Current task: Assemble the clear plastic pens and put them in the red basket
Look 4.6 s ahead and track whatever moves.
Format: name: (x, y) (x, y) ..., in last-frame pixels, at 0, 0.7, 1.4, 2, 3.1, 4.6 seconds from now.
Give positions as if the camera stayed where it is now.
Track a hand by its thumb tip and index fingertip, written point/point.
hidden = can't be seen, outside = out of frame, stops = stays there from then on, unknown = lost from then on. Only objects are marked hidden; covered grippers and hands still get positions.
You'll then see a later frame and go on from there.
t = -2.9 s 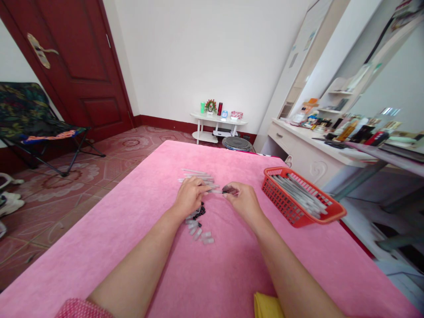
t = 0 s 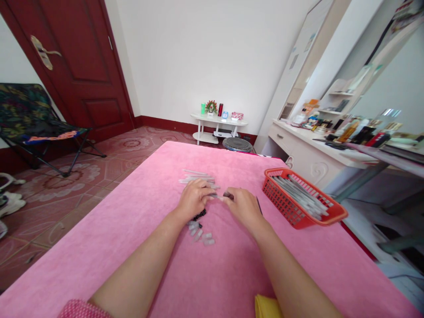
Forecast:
clear plastic pen barrel: (212, 196) (198, 177) (199, 182) (202, 184) (206, 188) hidden
clear pen cap: (207, 235) (206, 236) (218, 196) (220, 194) (224, 201) hidden
small black pen end plug: hidden (208, 169) (183, 173) (186, 175) (189, 176) hidden
left hand: (211, 196)/(220, 192) (199, 182)/(202, 177) (203, 179)/(201, 178) (207, 181)/(202, 180) (212, 187)/(205, 185) (198, 194)/(201, 192)
right hand: (223, 197)/(225, 198) (212, 236)/(205, 236) (219, 199)/(216, 197) (222, 196)/(219, 193) (223, 199)/(224, 202) (249, 216)/(249, 211)

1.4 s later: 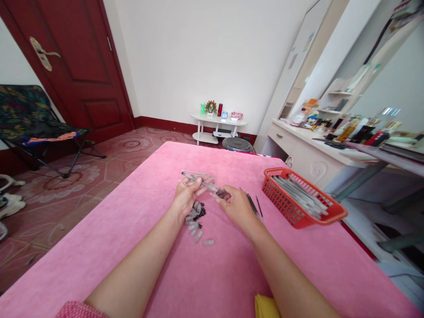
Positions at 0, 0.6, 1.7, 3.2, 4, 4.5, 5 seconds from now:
clear plastic pen barrel: (199, 182) (201, 184) (205, 189) hidden hidden hidden hidden
clear plastic pen barrel: hidden hidden hidden (200, 191) (204, 190) (208, 192) (210, 195)
black ink refill: hidden hidden hidden (247, 209) (229, 196) (228, 193) (225, 196)
left hand: (203, 179)/(200, 178) (206, 181)/(202, 181) (211, 188)/(204, 185) (197, 194)/(200, 192) (202, 192)/(208, 190) (203, 195)/(213, 193) (206, 197)/(216, 194)
right hand: (218, 199)/(216, 197) (222, 196)/(218, 193) (222, 199)/(224, 202) (249, 216)/(249, 211) (235, 200)/(228, 199) (234, 194)/(229, 194) (230, 196)/(227, 195)

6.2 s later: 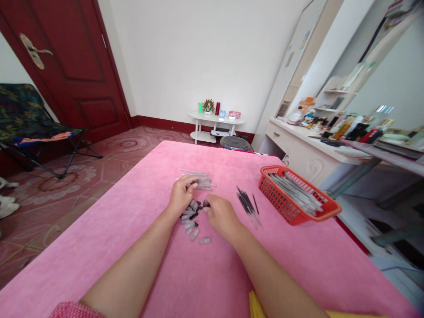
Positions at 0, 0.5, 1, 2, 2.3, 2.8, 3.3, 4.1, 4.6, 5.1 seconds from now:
clear plastic pen barrel: (197, 184) (204, 187) (207, 189) (209, 191) (209, 191) (209, 191) (208, 188) (194, 180) (197, 182) (199, 184)
clear pen cap: (205, 240) (205, 240) (205, 240) (205, 240) (205, 240) (205, 240) (205, 240) (215, 195) (217, 193) (219, 191)
small black pen end plug: (205, 206) (221, 189) (220, 190) hidden hidden hidden hidden (179, 169) (179, 173) (180, 177)
left hand: (196, 184)/(201, 180) (200, 189)/(210, 186) (200, 191)/(211, 188) (200, 192)/(212, 190) (200, 193)/(212, 190) (200, 192)/(212, 189) (200, 190)/(210, 187) (195, 177)/(192, 176) (198, 179)/(195, 178) (199, 181)/(198, 180)
right hand: (207, 208)/(205, 206) (224, 190)/(221, 188) (223, 192)/(219, 190) (221, 189)/(222, 199) (221, 191)/(222, 199) (220, 191)/(222, 197) (217, 192)/(219, 207) (218, 198)/(215, 196) (219, 196)/(216, 193) (221, 193)/(218, 191)

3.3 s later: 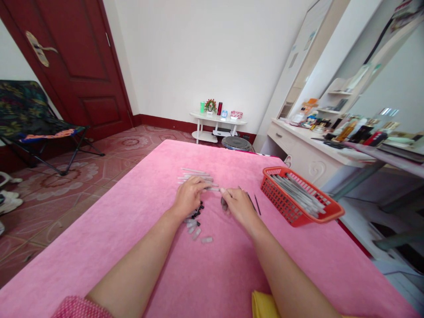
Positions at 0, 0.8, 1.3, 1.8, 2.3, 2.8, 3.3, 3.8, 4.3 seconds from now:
clear plastic pen barrel: (211, 188) (197, 179) (200, 182) (202, 183) (203, 184) (205, 186) (245, 172) hidden hidden
clear pen cap: (207, 239) (218, 195) (220, 193) (222, 191) (224, 193) (225, 196) (257, 182) hidden hidden
small black pen end plug: hidden (182, 169) (182, 172) (183, 176) (184, 179) (186, 176) (232, 156) hidden hidden
left hand: (202, 189)/(213, 187) (198, 176)/(195, 176) (201, 178)/(198, 177) (202, 180)/(201, 180) (206, 183)/(204, 182) (207, 185)/(202, 183) (205, 182)/(208, 179) (197, 192)/(203, 189) (196, 189)/(200, 187)
right hand: (220, 192)/(222, 207) (221, 198)/(217, 196) (221, 196)/(219, 193) (224, 193)/(220, 191) (225, 193)/(222, 192) (223, 194)/(226, 202) (249, 180)/(246, 183) (272, 178)/(270, 176) (247, 206)/(248, 205)

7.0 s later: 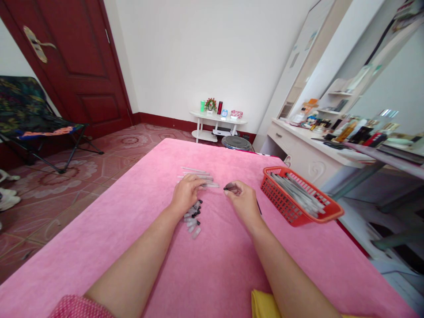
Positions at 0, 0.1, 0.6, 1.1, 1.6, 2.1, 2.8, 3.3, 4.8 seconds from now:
clear plastic pen barrel: (206, 185) (207, 186) (210, 189) (213, 189) (212, 189) (213, 189) (213, 191) (180, 171) (199, 180)
clear pen cap: hidden hidden hidden hidden hidden hidden (196, 232) (196, 231) (217, 195)
small black pen end plug: (225, 188) (224, 189) (223, 190) (225, 190) hidden hidden hidden (169, 162) (181, 169)
left hand: (202, 186)/(209, 185) (202, 187)/(210, 185) (202, 189)/(212, 186) (204, 190)/(214, 187) (204, 190)/(213, 187) (204, 190)/(213, 187) (205, 190)/(214, 188) (189, 173)/(184, 171) (203, 177)/(201, 178)
right hand: (227, 192)/(225, 189) (226, 192)/(224, 190) (225, 193)/(222, 191) (227, 187)/(226, 198) (225, 190)/(225, 196) (225, 189)/(226, 199) (225, 190)/(225, 197) (202, 226)/(197, 223) (218, 198)/(218, 193)

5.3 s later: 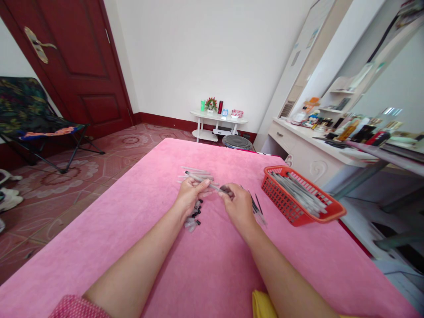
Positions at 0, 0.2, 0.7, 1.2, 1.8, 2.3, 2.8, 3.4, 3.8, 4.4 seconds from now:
clear plastic pen barrel: (203, 182) (205, 184) (213, 185) (294, 173) hidden hidden hidden hidden hidden hidden
clear plastic pen barrel: hidden hidden hidden (197, 187) (196, 188) (202, 186) (203, 190) (193, 175) (193, 176) (203, 181)
black ink refill: hidden hidden hidden hidden (245, 202) (225, 195) (223, 195) hidden hidden hidden
small black pen end plug: (186, 172) (187, 175) (198, 176) hidden hidden hidden hidden hidden hidden hidden
small black pen end plug: hidden hidden hidden hidden hidden hidden hidden (201, 207) (201, 208) (219, 189)
left hand: (211, 181)/(210, 179) (213, 184)/(212, 180) (222, 192)/(221, 188) (196, 185)/(201, 181) (198, 189)/(203, 188) (204, 189)/(212, 186) (207, 193)/(215, 191) (196, 176)/(197, 173) (196, 176)/(198, 173) (202, 183)/(207, 180)
right hand: (222, 193)/(220, 192) (224, 193)/(222, 193) (222, 194)/(222, 200) (296, 176)/(298, 177) (249, 208)/(249, 207) (238, 200)/(229, 199) (235, 199)/(228, 199) (205, 209)/(201, 209) (202, 213)/(200, 209) (221, 195)/(215, 191)

